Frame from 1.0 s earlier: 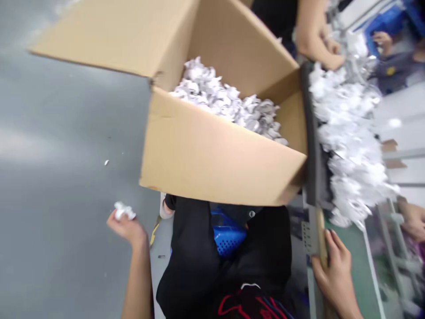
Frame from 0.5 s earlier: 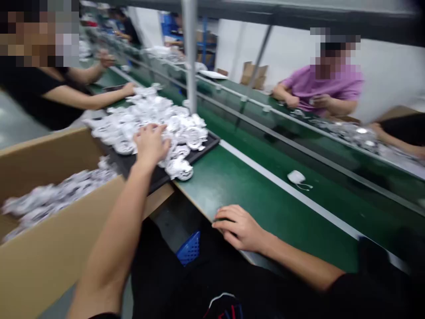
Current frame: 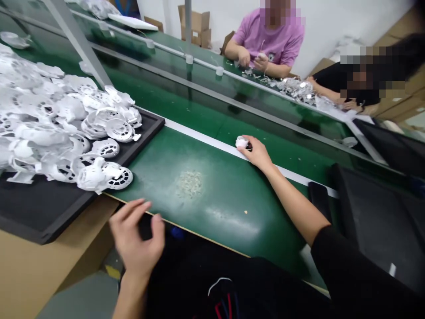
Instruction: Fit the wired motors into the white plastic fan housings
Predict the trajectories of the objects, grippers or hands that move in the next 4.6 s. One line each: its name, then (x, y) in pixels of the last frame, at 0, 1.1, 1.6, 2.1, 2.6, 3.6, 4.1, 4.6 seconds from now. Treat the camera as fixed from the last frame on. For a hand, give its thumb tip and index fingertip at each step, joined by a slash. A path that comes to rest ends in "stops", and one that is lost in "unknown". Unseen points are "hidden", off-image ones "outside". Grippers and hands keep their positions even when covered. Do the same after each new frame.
round white wired motor: (242, 143) (218, 199) (207, 197) (210, 210) (213, 209) (219, 207) (217, 208) (215, 213)
left hand: (162, 220)/(150, 204) (215, 209)/(222, 194) (215, 212)/(221, 194) (213, 213)/(220, 199) (218, 208)/(223, 198) (216, 207)/(221, 196) stops
right hand: (240, 149)/(244, 137) (217, 207)/(221, 203) (218, 203)/(216, 198) (219, 202)/(223, 194) (209, 209)/(221, 207) (217, 204)/(226, 198) (220, 201)/(227, 194) (214, 203)/(222, 200)

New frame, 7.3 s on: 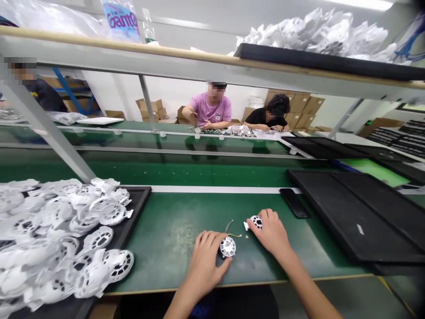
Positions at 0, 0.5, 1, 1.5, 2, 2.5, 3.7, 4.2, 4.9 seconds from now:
round white wired motor: (228, 247) (226, 240) (228, 238) (228, 238) (230, 225) (250, 186) (216, 175) stops
white plastic fan housing: (256, 222) (253, 226) (239, 229) (227, 234) (230, 224) (249, 185) (217, 175) stops
round white wired motor: hidden (217, 180) (217, 180) (217, 180) (217, 180) (217, 180) (233, 218) (235, 218) (238, 213)
left hand: (226, 257)/(230, 239) (229, 255)/(229, 237) (228, 255)/(224, 224) (225, 259)/(223, 223) (227, 225)/(228, 219) (247, 189)/(243, 182) (217, 214)/(222, 210) (229, 232)/(230, 220) (229, 237)/(232, 230)
right hand: (251, 223)/(257, 218) (253, 235)/(253, 220) (241, 243)/(242, 224) (225, 256)/(226, 234) (225, 241)/(223, 220) (247, 191)/(248, 176) (241, 205)/(236, 204) (232, 213)/(233, 225) (229, 215)/(230, 221)

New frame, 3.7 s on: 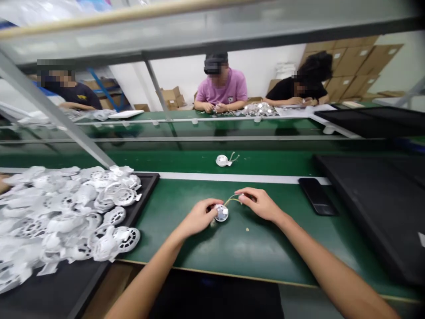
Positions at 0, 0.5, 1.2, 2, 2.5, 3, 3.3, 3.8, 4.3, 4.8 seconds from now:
round white wired motor: (221, 213) (220, 213) (228, 207) (232, 208) (234, 212) (236, 213) (235, 213) (235, 212) (233, 213) (222, 216)
left hand: (215, 203)/(222, 200) (225, 223)/(227, 211) (225, 228)/(229, 221) (228, 226)/(227, 215) (226, 231)/(230, 214) (226, 233)/(230, 216) (226, 235)/(230, 217) (225, 235)/(230, 217) (226, 224)/(227, 219) (221, 229)/(221, 213)
right hand: (241, 196)/(237, 195) (230, 204)/(232, 216) (228, 206)/(229, 211) (228, 203)/(228, 208) (230, 209)/(232, 214) (232, 213)/(231, 215) (232, 215)/(232, 216) (233, 213)/(235, 216) (234, 216)/(231, 215) (232, 214)/(227, 214)

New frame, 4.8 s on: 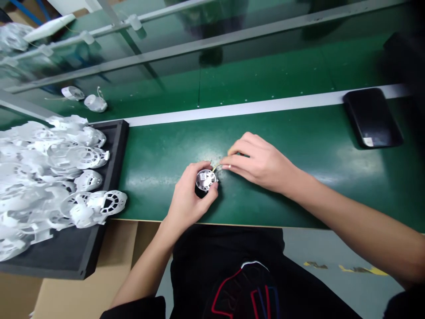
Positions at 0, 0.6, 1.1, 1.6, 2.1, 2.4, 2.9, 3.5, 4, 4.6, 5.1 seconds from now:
round white wired motor: (206, 180) (210, 182) (210, 182) (208, 183) (205, 190) (203, 188) (196, 180) (199, 192) (199, 193) (191, 196) (183, 198)
white plastic fan housing: hidden hidden hidden hidden hidden hidden hidden (62, 231) (73, 223) (125, 155) (222, 137)
white plastic fan housing: hidden hidden hidden hidden hidden hidden hidden (42, 240) (52, 222) (132, 153) (130, 161)
white plastic fan housing: hidden hidden hidden hidden hidden hidden hidden hidden hidden (137, 155) (132, 166)
left hand: (215, 184)/(213, 165) (215, 187)/(216, 164) (217, 192)/(220, 175) (221, 199)/(214, 167) (218, 202)/(222, 180) (221, 198)/(218, 175) (225, 190)/(219, 165) (218, 185)/(220, 167) (216, 185)/(220, 170) (218, 195)/(210, 162) (220, 196)/(217, 172)
right hand: (229, 166)/(222, 165) (228, 151)/(232, 159) (234, 153)/(233, 158) (222, 171)/(218, 169) (229, 154)/(230, 158) (227, 155)/(225, 151) (218, 179)/(214, 176) (79, 243)/(47, 218) (96, 226)/(62, 218) (127, 165)/(126, 143) (226, 144)/(228, 123)

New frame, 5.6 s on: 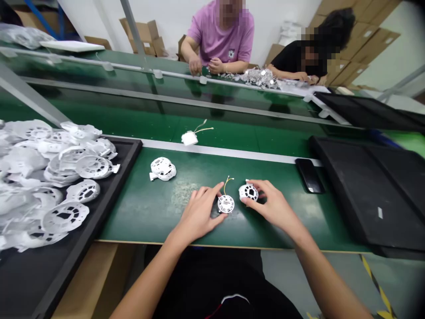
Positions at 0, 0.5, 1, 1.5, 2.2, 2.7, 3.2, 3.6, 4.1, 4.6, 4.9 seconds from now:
round white wired motor: (226, 204) (226, 203) (225, 201) (203, 182) (183, 125) stops
white plastic fan housing: (248, 192) (226, 202) (226, 200) (203, 179) (184, 126) stops
round white wired motor: (189, 138) (189, 138) (189, 138) (201, 158) (217, 184) (230, 185) stops
white plastic fan housing: (163, 167) (163, 167) (163, 167) (163, 167) (163, 167) (163, 167) (163, 167) (163, 167) (195, 178) (241, 181) (248, 168)
white plastic fan housing: (163, 171) (163, 171) (163, 171) (163, 171) (163, 171) (163, 171) (163, 171) (163, 171) (196, 182) (223, 178) (172, 172)
left hand: (225, 212)/(224, 184) (221, 213)/(222, 180) (220, 215)/(224, 184) (210, 171)/(212, 158) (218, 152)/(217, 142) (230, 193)/(230, 173) (232, 195)/(231, 179) (207, 182)/(202, 161) (205, 189)/(194, 164) (226, 184)/(223, 165) (178, 178)/(180, 162)
right hand: (244, 199)/(245, 184) (225, 213)/(225, 195) (221, 212)/(224, 195) (208, 195)/(211, 168) (229, 189)/(219, 182) (226, 187)/(231, 183) (230, 185)/(229, 185) (230, 184)/(229, 186) (234, 204)/(238, 172) (248, 191)/(250, 163) (251, 174)/(255, 167)

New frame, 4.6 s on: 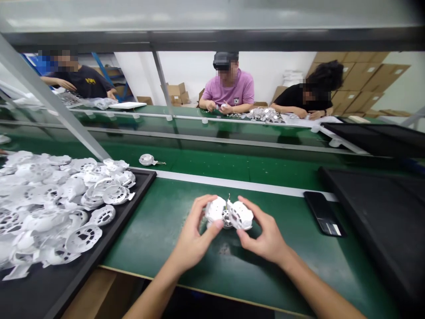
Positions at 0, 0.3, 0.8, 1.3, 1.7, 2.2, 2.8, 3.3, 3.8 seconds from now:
round white wired motor: (227, 218) (227, 218) (227, 219) (229, 220) (230, 223) (229, 216) (222, 171) (199, 158) (199, 158)
white plastic fan housing: (240, 214) (252, 200) (241, 212) (230, 219) (231, 223) (229, 214) (222, 170) (199, 159) (199, 159)
white plastic fan housing: (215, 211) (175, 201) (173, 200) (173, 200) (173, 200) (173, 200) (173, 200) (173, 200) (216, 233)
left hand: (216, 218)/(215, 198) (180, 208)/(183, 192) (227, 227)/(224, 198) (223, 229)/(222, 197) (222, 231)/(223, 197) (229, 211)/(230, 205) (230, 174)/(227, 165) (193, 175)/(189, 158) (219, 244)/(225, 215)
right hand: (241, 227)/(241, 197) (250, 208)/(256, 200) (235, 219)/(236, 202) (223, 227)/(224, 208) (222, 226)/(225, 209) (225, 227)/(225, 207) (247, 202)/(249, 183) (246, 205)/(244, 191) (227, 237)/(219, 214)

